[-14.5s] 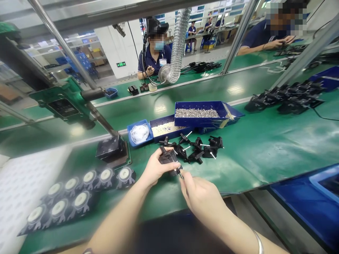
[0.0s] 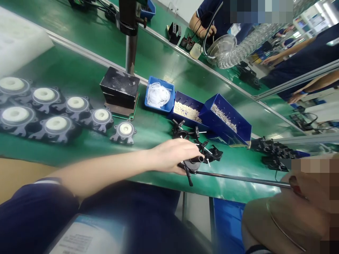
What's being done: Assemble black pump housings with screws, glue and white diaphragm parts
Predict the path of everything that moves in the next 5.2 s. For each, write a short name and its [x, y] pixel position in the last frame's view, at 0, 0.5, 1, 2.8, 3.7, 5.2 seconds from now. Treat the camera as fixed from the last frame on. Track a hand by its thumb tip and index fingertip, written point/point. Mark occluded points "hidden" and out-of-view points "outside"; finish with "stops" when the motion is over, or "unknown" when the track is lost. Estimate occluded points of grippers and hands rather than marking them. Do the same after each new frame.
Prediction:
black pump housing: [192, 162] [189, 158] [188, 148] [187, 152] [184, 156] [185, 179]
black tweezers: [189, 175] [186, 170] [189, 168] hidden [219, 161] [232, 167]
left hand: [193, 175]/[203, 159] [190, 171]/[200, 155] [198, 168]/[200, 143] [185, 133]/[199, 147] [188, 135]/[194, 150] [194, 163]/[196, 178]

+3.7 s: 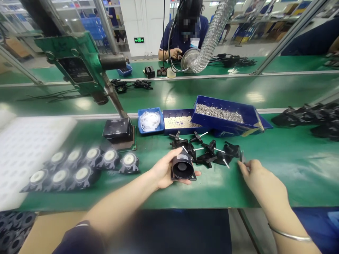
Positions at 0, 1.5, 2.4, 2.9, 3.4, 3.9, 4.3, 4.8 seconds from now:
black pump housing: [183, 167] [191, 191] [192, 191] [192, 190] [193, 189] [193, 188] [193, 188] [187, 193]
red-handled screwdriver: hidden [226, 184] [222, 183] [216, 179] [223, 195] [222, 194] [230, 190] [277, 174]
left hand: [178, 146]/[191, 157] [193, 170]/[203, 186] [193, 171]/[199, 180] [194, 171]/[198, 180] [195, 169]/[200, 179] [194, 168]/[200, 178] [195, 168]/[200, 181] [195, 170]/[201, 196]
right hand: [239, 164]/[250, 169] [200, 176]/[196, 175] [203, 177]/[196, 177] [197, 177]/[197, 176] [202, 177]/[195, 175] [197, 174]/[194, 173] [218, 161]/[209, 155] outside

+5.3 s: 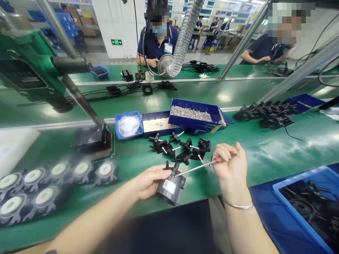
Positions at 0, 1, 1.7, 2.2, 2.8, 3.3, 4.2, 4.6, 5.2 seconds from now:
black pump housing: [171, 186] [171, 189] [171, 194] [170, 202] [171, 207] [171, 205] [171, 210] [178, 206] [176, 198]
red-handled screwdriver: [207, 165] [208, 168] [221, 195] [226, 201] [223, 207] [221, 205] [220, 210] [232, 187] [200, 168]
left hand: [172, 173]/[180, 174] [170, 183]/[182, 175] [178, 195]/[185, 179] [179, 207]/[188, 190] [180, 210]/[189, 194] [179, 208]/[188, 192] [181, 212]/[188, 199] [184, 222]/[191, 188] [189, 210]/[179, 190]
right hand: [237, 143]/[236, 154] [240, 147]/[235, 161] [240, 204]/[236, 195] [241, 208]/[237, 199] [235, 214]/[231, 205] [233, 213]/[229, 204] [230, 217]/[227, 209] [246, 203]/[233, 197] [196, 190]/[192, 181]

